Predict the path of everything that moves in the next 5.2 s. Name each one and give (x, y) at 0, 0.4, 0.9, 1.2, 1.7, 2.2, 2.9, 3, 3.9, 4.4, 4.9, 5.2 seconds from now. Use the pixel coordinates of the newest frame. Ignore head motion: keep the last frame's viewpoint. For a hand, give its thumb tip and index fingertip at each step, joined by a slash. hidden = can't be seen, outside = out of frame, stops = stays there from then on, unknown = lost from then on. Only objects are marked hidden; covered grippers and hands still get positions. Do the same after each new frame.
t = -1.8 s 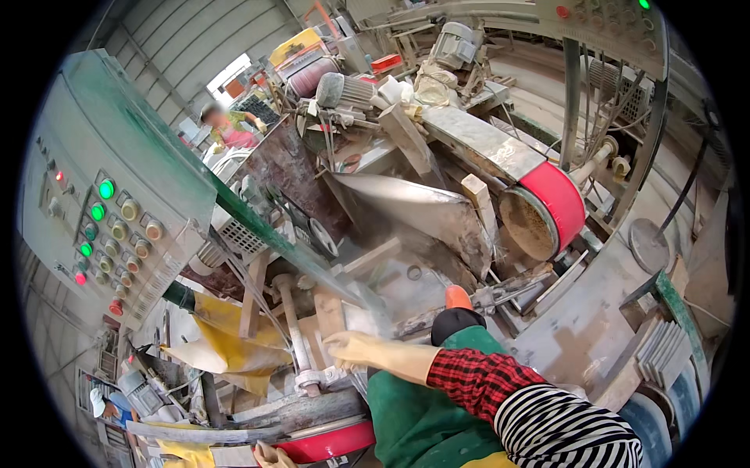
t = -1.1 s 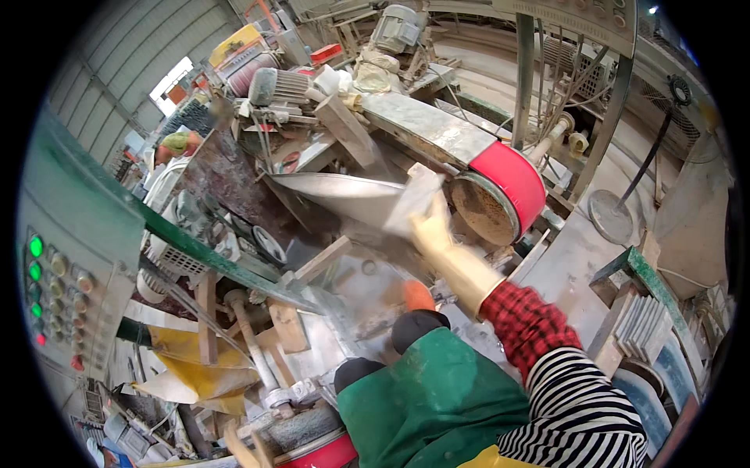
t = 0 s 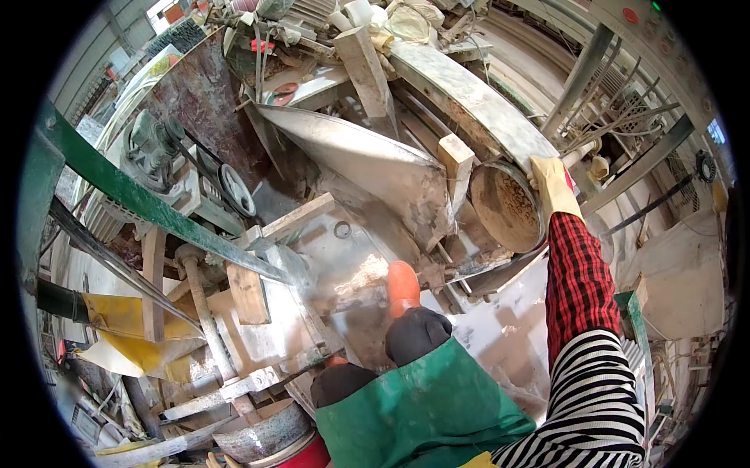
small pale stone tile: (537, 156) (551, 161) stops
left hand: (228, 457)/(215, 456) (228, 456)/(208, 455) (205, 462)/(195, 463) (205, 460)/(197, 462) unknown
right hand: (521, 163)/(524, 166) (389, 202)/(389, 188) (346, 272)/(341, 258) (350, 281)/(344, 265) (347, 283)/(343, 266) (346, 287)/(341, 272) (346, 291)/(340, 276) (347, 292)/(340, 276) (346, 297)/(340, 280) stops

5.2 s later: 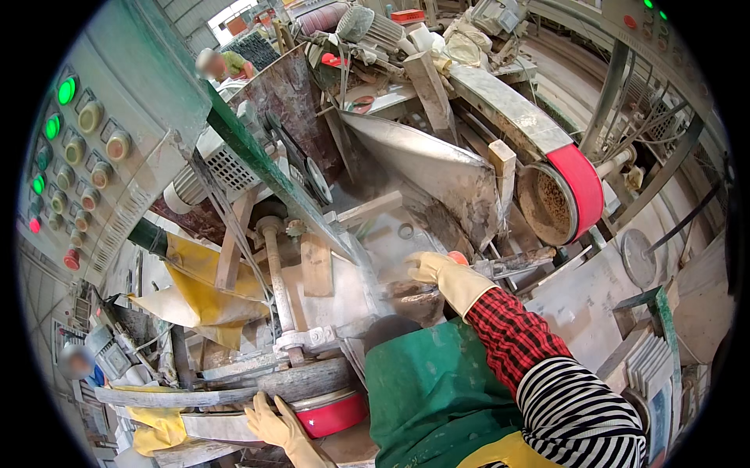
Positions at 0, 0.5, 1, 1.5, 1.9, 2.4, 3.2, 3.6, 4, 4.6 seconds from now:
small pale stone tile: hidden (281, 423) (281, 423) (281, 423) (282, 424) (287, 425) (536, 164) (559, 148) (562, 145) (553, 145)
small pale stone tile: hidden hidden hidden hidden (244, 430) (244, 430) hidden hidden hidden (262, 343)
left hand: (277, 400)/(260, 396) (282, 400)/(265, 394) (289, 398)/(269, 392) (298, 399)/(277, 392) (285, 405)/(281, 408) (299, 406)/(266, 393) (260, 396)/(239, 383) (262, 409)/(246, 406) (256, 413)/(238, 407) (304, 372)/(264, 350)
right hand: (411, 272)/(405, 260) (412, 273)/(404, 261) (411, 272)/(404, 259) (409, 272)/(404, 260) (409, 271)/(400, 260) (393, 270)/(386, 256) (522, 178)/(540, 164) (548, 157)/(557, 151) (534, 166)/(535, 167) (274, 360)/(264, 336)

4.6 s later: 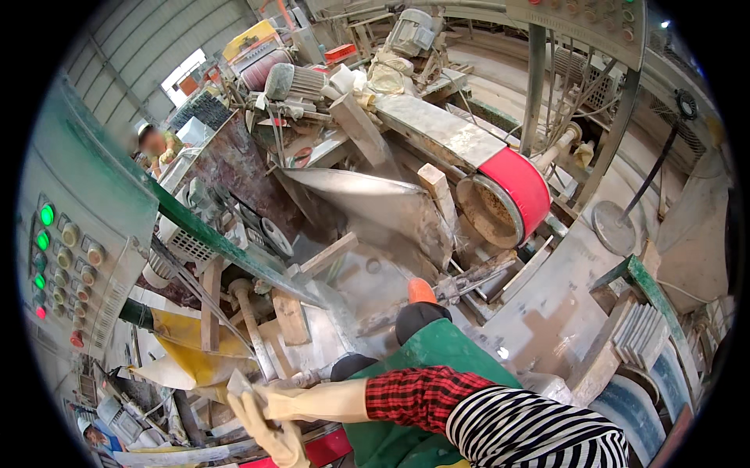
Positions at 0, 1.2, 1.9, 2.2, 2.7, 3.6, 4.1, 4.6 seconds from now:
small pale stone tile: (244, 392) (505, 163) (482, 154) stops
left hand: (281, 412)/(243, 396) (261, 455)/(249, 452) (265, 441)/(240, 439) (252, 448)/(236, 450) (253, 447)/(241, 449) (257, 445)/(244, 446) (261, 447)/(248, 446) (266, 440)/(251, 441)
right hand: (260, 406)/(249, 386) (493, 189)/(499, 183) (364, 308)/(359, 297) (374, 304)/(368, 293) (372, 305)/(367, 295) (372, 308)/(367, 299) (378, 305)/(371, 297) (384, 285)/(378, 280)

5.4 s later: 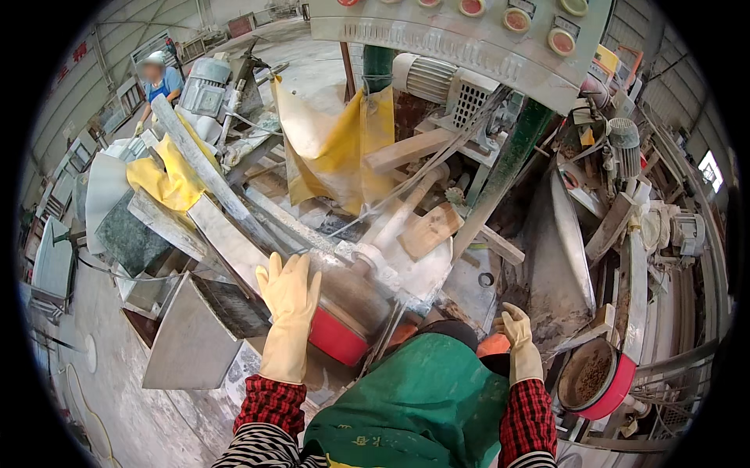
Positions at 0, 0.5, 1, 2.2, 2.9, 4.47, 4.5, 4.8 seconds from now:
small pale stone tile: (287, 292) (287, 292) (287, 292) (287, 292) (327, 320) (629, 356) (629, 358) (633, 352)
left hand: (315, 275)/(306, 257) (321, 279)/(311, 261) (328, 283)/(319, 266) (348, 298)/(338, 276) (327, 312)/(321, 296) (274, 273)/(265, 253) stops
right hand: (504, 313)/(503, 303) (503, 313)/(503, 304) (502, 313)/(502, 304) (501, 313)/(500, 304) (500, 311)/(500, 301) (620, 359)/(622, 362) (620, 360)/(622, 362) (606, 354)/(608, 356)

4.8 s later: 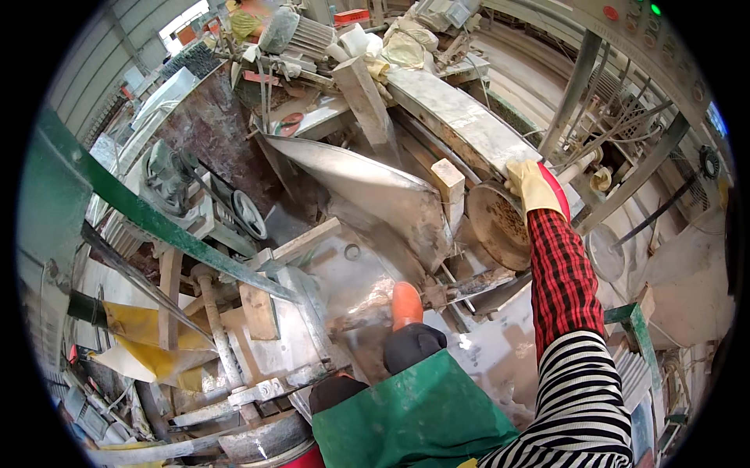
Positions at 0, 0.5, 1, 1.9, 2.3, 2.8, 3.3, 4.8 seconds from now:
small pale stone tile: hidden (218, 430) (464, 212) (536, 180) stops
left hand: outside (244, 437)/(203, 419) (228, 446)/(205, 439) (233, 461)/(219, 459) (215, 459)/(198, 462) (213, 461)/(200, 463) (215, 460)/(202, 462) (225, 459)/(211, 460)
right hand: (500, 183)/(505, 180) (247, 375)/(244, 351) (452, 215)/(473, 184) (406, 211)/(409, 208) (336, 311)/(330, 298) (339, 297)/(331, 282) (349, 305)/(343, 290) (353, 330)/(341, 314)

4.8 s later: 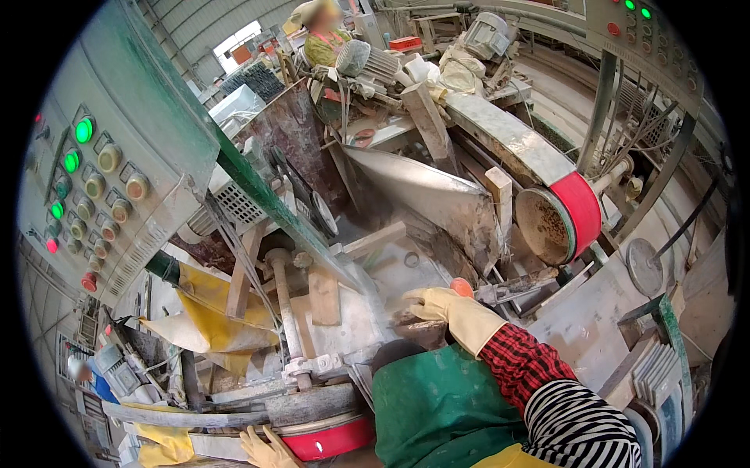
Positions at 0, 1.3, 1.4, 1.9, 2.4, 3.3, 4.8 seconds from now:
small pale stone tile: (260, 448) (260, 448) (260, 448) (260, 448) (260, 448) (302, 455) (554, 176)
right hand: (413, 309)/(403, 297) (413, 312)/(405, 300) (413, 313)/(405, 301) (413, 313)/(403, 300) (414, 313)/(406, 302) (410, 312)/(401, 300) (548, 180)/(555, 172)

